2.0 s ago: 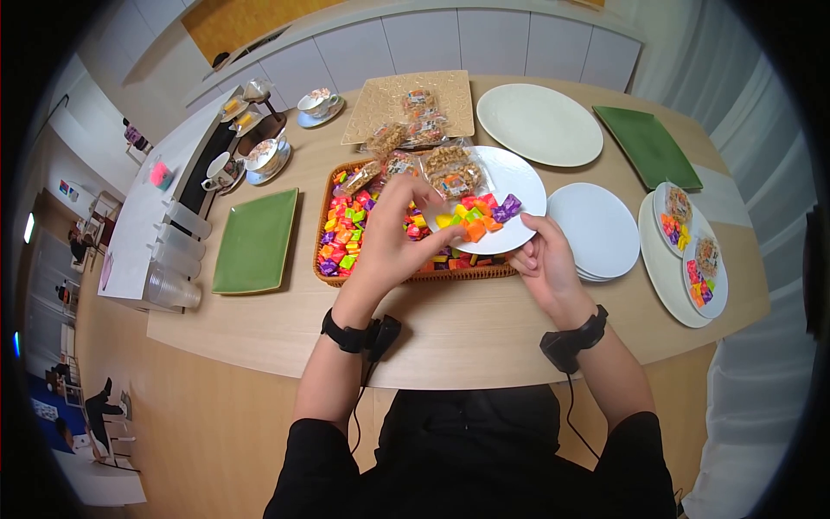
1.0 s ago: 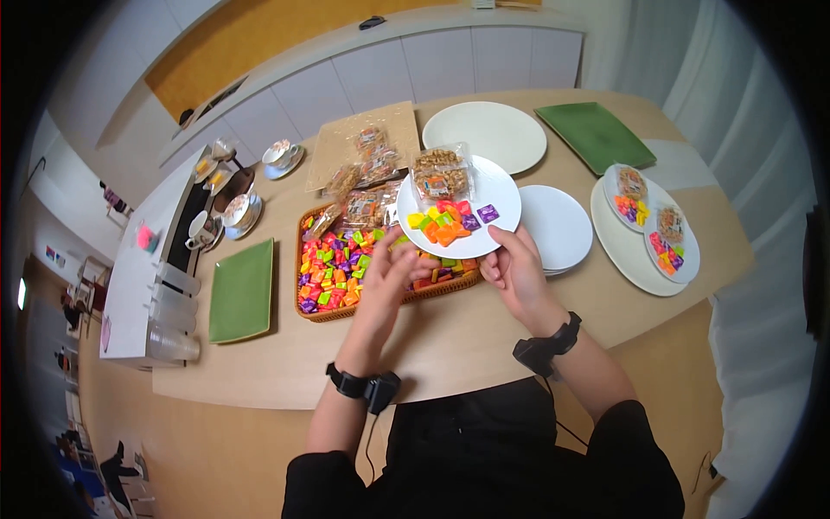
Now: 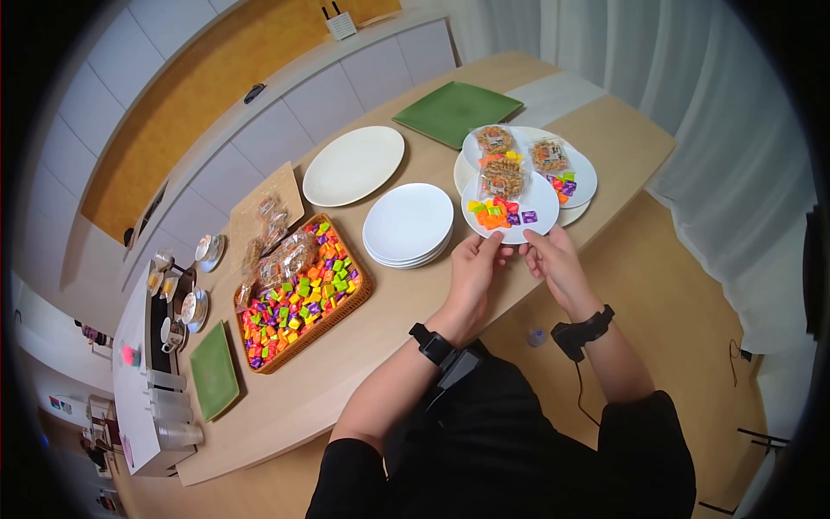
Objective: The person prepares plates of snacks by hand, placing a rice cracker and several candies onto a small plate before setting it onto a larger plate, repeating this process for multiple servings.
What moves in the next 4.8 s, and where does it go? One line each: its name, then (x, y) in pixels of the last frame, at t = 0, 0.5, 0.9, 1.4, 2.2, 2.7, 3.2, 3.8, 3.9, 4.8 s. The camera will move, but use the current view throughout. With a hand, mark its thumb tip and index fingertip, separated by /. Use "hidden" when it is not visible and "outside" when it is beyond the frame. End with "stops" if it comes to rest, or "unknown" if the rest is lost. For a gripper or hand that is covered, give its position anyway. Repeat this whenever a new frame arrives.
small white plate: (409, 222) (409, 222) (409, 222) (409, 222) (409, 222) (409, 222) (407, 222) (405, 224) (405, 217) (303, 274)
left hand: (500, 232)/(508, 232) (492, 227)/(492, 226) (488, 222)/(485, 224) (493, 220)/(487, 221) (495, 221)/(486, 220) (413, 250)/(419, 243) (357, 249)/(352, 235) (364, 251)/(359, 237) (357, 247)/(345, 232) (247, 292)/(233, 280)
right hand: (528, 230)/(526, 227) (522, 229)/(520, 220) (562, 209)/(564, 198) (593, 175)/(595, 170) (596, 168)/(598, 168) (525, 166)/(524, 158) (439, 215)/(452, 199) (443, 199)/(441, 188) (440, 197)/(437, 187) (327, 255)/(329, 261)

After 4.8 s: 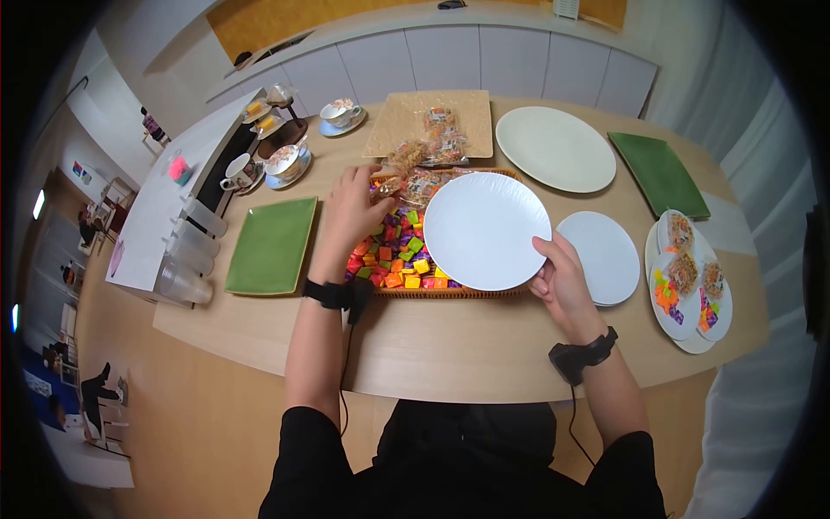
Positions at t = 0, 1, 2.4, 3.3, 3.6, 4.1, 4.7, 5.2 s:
small white plate: (488, 231) (460, 274) (505, 220) (496, 230) stops
wrapped rice cracker: (385, 187) (454, 232) (504, 191) (490, 201) stops
pair of red candies: hidden hidden hidden (421, 225) (464, 248) (482, 247) stops
left hand: (387, 195)/(377, 170) (444, 216)/(441, 198) (397, 234)/(388, 222) (417, 232)/(418, 218) (456, 253)/(463, 232) (407, 203)/(402, 190) (394, 231)/(402, 216) (403, 225)/(403, 216)
right hand: (537, 237)/(527, 241) (509, 263)/(501, 268) (549, 232)/(541, 231) (539, 239)/(534, 242) (537, 240)/(533, 245) (542, 237)/(536, 239) stops

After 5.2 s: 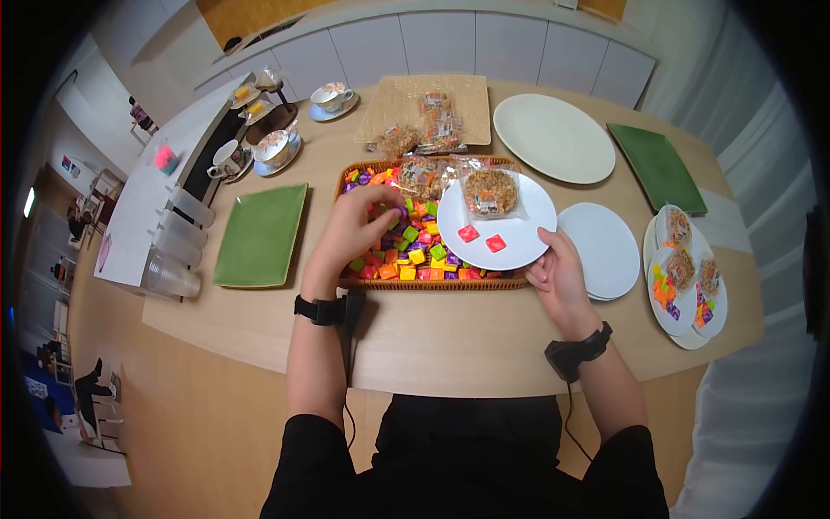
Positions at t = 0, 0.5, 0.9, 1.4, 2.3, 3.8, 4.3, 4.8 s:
pair of purple candies: hidden hidden (387, 228) (391, 225) (443, 223) hidden (481, 238) (480, 238)
left hand: (398, 213)/(398, 204) (398, 220)/(400, 218) (391, 239)/(390, 224) (396, 239)/(399, 220) (447, 235)/(446, 211) (399, 220)/(400, 206) (386, 226)/(386, 210) (392, 236)/(392, 220)

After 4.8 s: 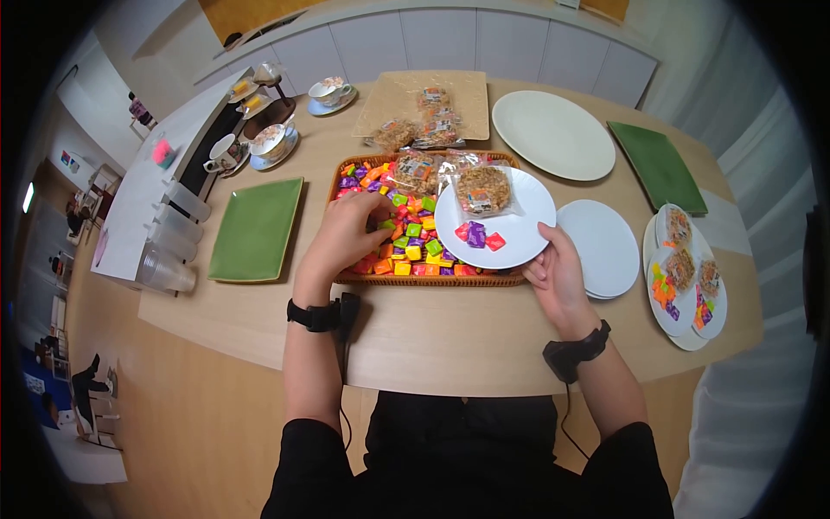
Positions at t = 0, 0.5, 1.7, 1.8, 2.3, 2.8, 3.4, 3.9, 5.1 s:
pair of green candies: (386, 224) (490, 224) (495, 245) (495, 247) (496, 247) (495, 248) (494, 249) (494, 251) (497, 244)
pair of orange candies: hidden hidden hidden hidden hidden hidden (379, 245) (472, 232) (490, 224)
left hand: (387, 231)/(387, 214) (492, 233)/(486, 210) (372, 212)/(367, 201) (375, 216)/(368, 205) (380, 209)/(373, 199) (368, 239)/(368, 229) (382, 250)/(380, 234) (462, 240)/(462, 222) (408, 221)/(401, 216)

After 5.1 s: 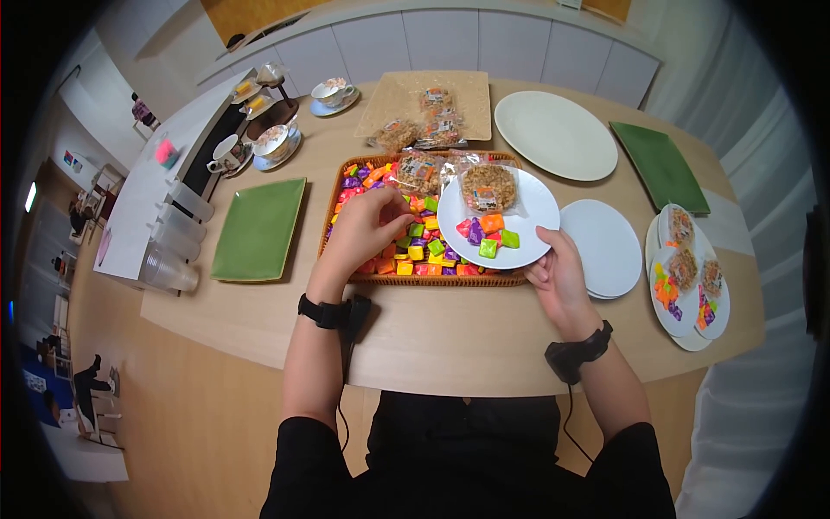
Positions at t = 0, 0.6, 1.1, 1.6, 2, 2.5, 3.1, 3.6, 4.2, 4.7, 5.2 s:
pair of yellow candies: hidden hidden hidden hidden hidden hidden hidden (415, 238) (422, 256) (466, 221) (516, 236)
left hand: (410, 221)/(403, 215) (410, 226)/(403, 222) (392, 206)/(388, 202) (349, 191)/(353, 183) (371, 207)/(364, 190) (379, 207)/(390, 188) (379, 212)/(383, 195) (416, 239)/(419, 227) (417, 263)/(421, 246) (463, 228)/(462, 211) (518, 223)/(518, 206)

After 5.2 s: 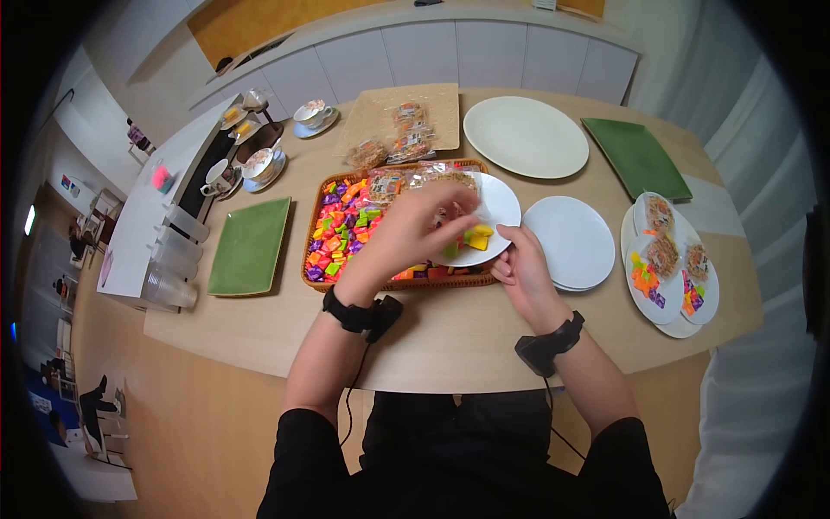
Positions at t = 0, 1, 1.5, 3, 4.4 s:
wrapped rice cracker: (454, 186) (448, 196) (448, 196) hidden (440, 201)
pink-red candy: hidden hidden hidden (366, 233) (426, 259)
left hand: (472, 222)/(472, 207) (374, 240)/(369, 233) (376, 243)/(373, 234) (373, 239)/(369, 225) (391, 205)/(387, 196)

